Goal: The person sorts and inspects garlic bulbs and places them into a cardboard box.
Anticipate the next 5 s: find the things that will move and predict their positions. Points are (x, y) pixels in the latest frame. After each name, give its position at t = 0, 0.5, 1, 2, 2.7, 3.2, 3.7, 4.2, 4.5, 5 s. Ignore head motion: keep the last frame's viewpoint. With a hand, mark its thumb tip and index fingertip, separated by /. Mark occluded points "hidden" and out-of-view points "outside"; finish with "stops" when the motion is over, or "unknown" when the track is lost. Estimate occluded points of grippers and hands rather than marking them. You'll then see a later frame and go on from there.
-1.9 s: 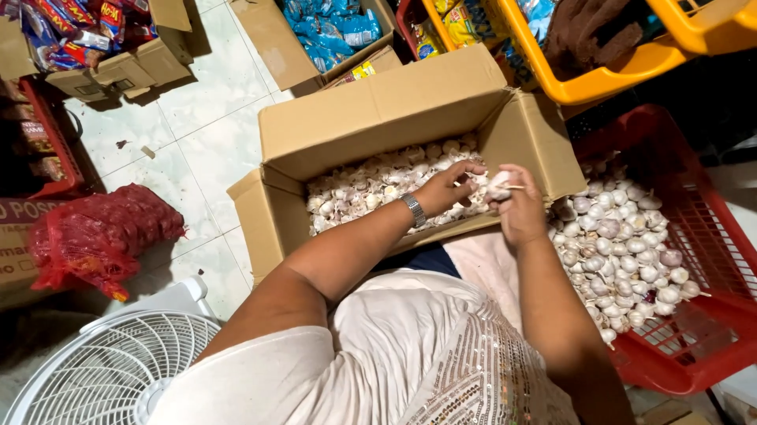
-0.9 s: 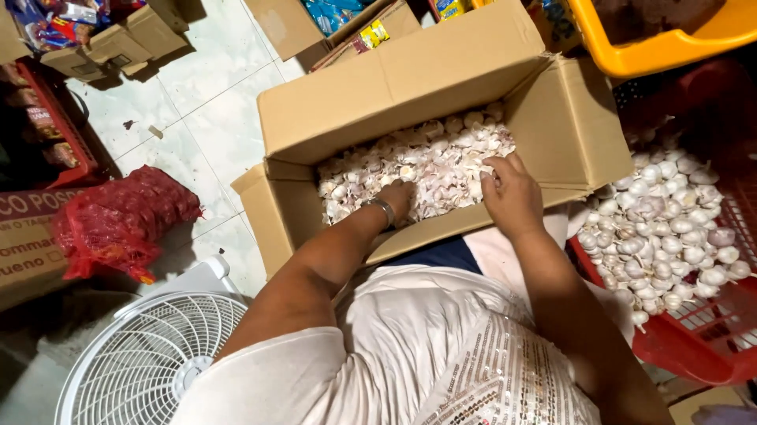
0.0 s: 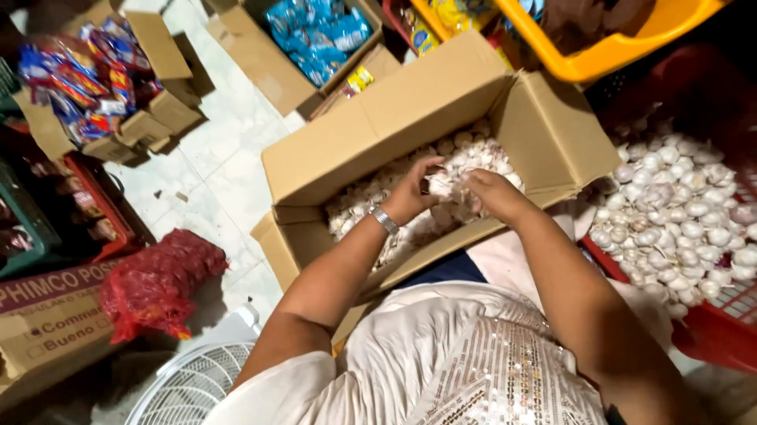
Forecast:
white garlic bulb: (440, 184) (467, 192) (463, 199) (467, 203) (466, 204) (467, 207) (472, 208) (477, 203) (481, 205) (487, 208)
left hand: (439, 200)/(442, 161) (459, 205)/(472, 176) (460, 214)/(467, 188) (457, 211)/(460, 194) (460, 215)/(465, 186) (460, 215)/(464, 187) (460, 203)/(463, 193) (476, 208)/(480, 194) stops
right hand: (463, 181)/(459, 185) (469, 199)/(467, 179) (475, 193)/(471, 193) (493, 192)/(491, 189) (469, 211)/(471, 195) (475, 201)/(475, 198) (472, 228)/(467, 193) (464, 221)/(469, 190) (495, 206)/(481, 194) (498, 191)/(487, 196)

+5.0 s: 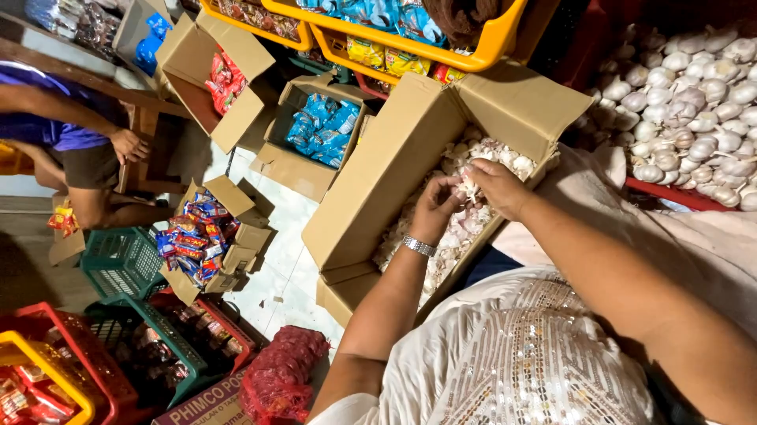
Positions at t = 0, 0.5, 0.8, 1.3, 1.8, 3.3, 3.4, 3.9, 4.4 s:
white garlic bulb: (468, 187) (470, 192) (467, 188) (456, 185) (450, 184) (451, 203) stops
left hand: (461, 194)/(459, 182) (457, 193)/(459, 190) (455, 195)/(456, 188) (459, 199)/(451, 176) (439, 186)/(449, 175) (459, 215)/(447, 186) stops
right hand: (467, 168)/(463, 177) (465, 167)/(465, 176) (466, 165)/(459, 169) (464, 190)/(450, 177) (465, 181)/(462, 180) (457, 197)/(458, 198) (459, 191)/(458, 192) (455, 202)/(454, 199) (466, 178)/(462, 180)

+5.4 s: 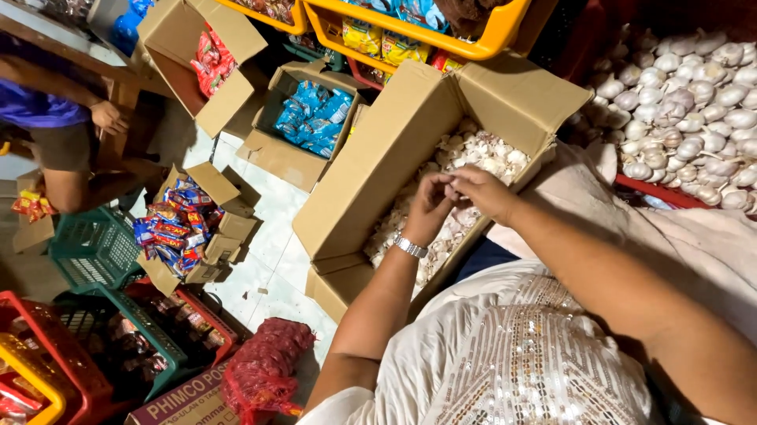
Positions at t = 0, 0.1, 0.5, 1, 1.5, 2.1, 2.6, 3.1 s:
white garlic bulb: (452, 190) (466, 184) hidden hidden hidden hidden hidden hidden
white garlic bulb: hidden hidden hidden hidden hidden (449, 190) (518, 142) hidden
left hand: (454, 194)/(450, 181) (446, 192)/(444, 179) (429, 208)/(428, 201) (436, 213)/(434, 204) (448, 209)/(441, 199) (444, 202)/(439, 180) (455, 207)/(456, 180) (444, 202)/(451, 192)
right hand: (454, 183)/(448, 181) (468, 173)/(460, 165) (474, 181)/(473, 170) (464, 178)/(471, 169) (459, 174)/(465, 164) (466, 175)/(461, 168) (516, 128)/(519, 123) (695, 121)/(718, 104)

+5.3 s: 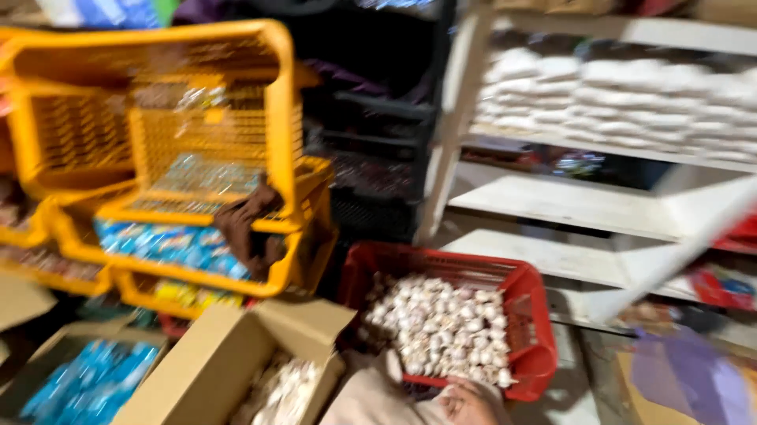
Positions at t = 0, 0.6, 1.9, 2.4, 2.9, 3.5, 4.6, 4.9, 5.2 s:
left hand: (332, 424)/(333, 417) outside outside outside outside outside outside outside outside
right hand: (463, 389)/(449, 379) (484, 377)/(474, 372) outside (281, 414)/(275, 424) (274, 424)/(264, 418) outside outside outside outside

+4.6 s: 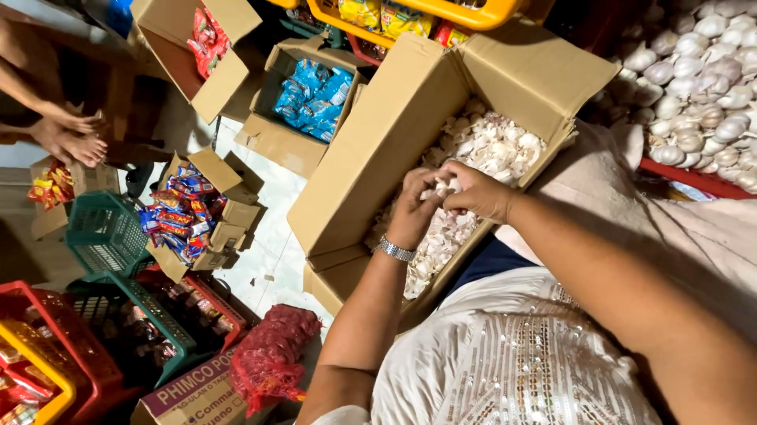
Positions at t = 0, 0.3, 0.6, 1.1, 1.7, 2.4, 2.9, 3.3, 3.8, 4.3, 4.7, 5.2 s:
white garlic bulb: (445, 189) (451, 192) (445, 194) (429, 190) (447, 170) (453, 170) (446, 176) (436, 183) (438, 182) (439, 182) (439, 180) (446, 180)
left hand: (439, 192)/(441, 177) (445, 192)/(447, 187) (440, 187)/(439, 189) (408, 185)/(408, 186) (420, 188)/(418, 179) (457, 181)/(450, 159) (451, 189)/(440, 163) (437, 196)/(431, 172) (441, 196)/(432, 167) (440, 191)/(436, 170) (436, 185)/(431, 169) (428, 167)/(432, 170)
right hand: (442, 202)/(436, 183) (441, 211)/(431, 192) (433, 211)/(431, 193) (437, 210)/(426, 185) (451, 177)/(439, 165) (458, 149)/(450, 156) (451, 158)/(446, 165) (452, 162)/(449, 162) (448, 174)/(445, 178) (445, 189)/(430, 177) (443, 183)/(428, 174) (442, 191)/(438, 178)

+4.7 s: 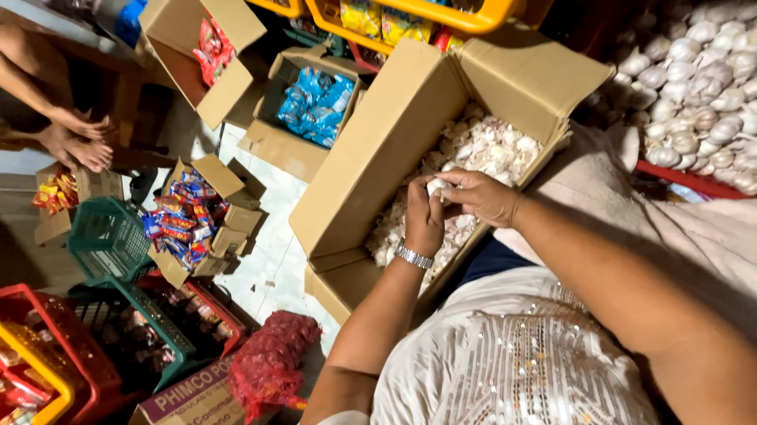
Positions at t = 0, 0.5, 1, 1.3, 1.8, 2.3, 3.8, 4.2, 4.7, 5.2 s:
white garlic bulb: (439, 188) (446, 189) (477, 155) (469, 154) (467, 170) (458, 195) hidden hidden hidden hidden
white garlic bulb: hidden hidden hidden hidden hidden (445, 181) (441, 183) (453, 177) (462, 174) (470, 167)
left hand: (436, 192)/(432, 177) (428, 175)/(432, 179) (472, 232)/(475, 221) (478, 229)/(474, 220) (466, 222)/(469, 213) (449, 195)/(446, 179) (443, 200)/(432, 173) (453, 193)/(447, 169) (463, 188)/(454, 164) (466, 199)/(468, 173)
right hand: (443, 191)/(428, 183) (442, 198)/(438, 186) (489, 148)/(481, 139) (478, 147)/(469, 137) (461, 161)/(462, 160) (452, 173)/(449, 179) (452, 184)/(447, 181) (452, 179)/(444, 172) (467, 151)/(457, 162) (473, 157)/(461, 164)

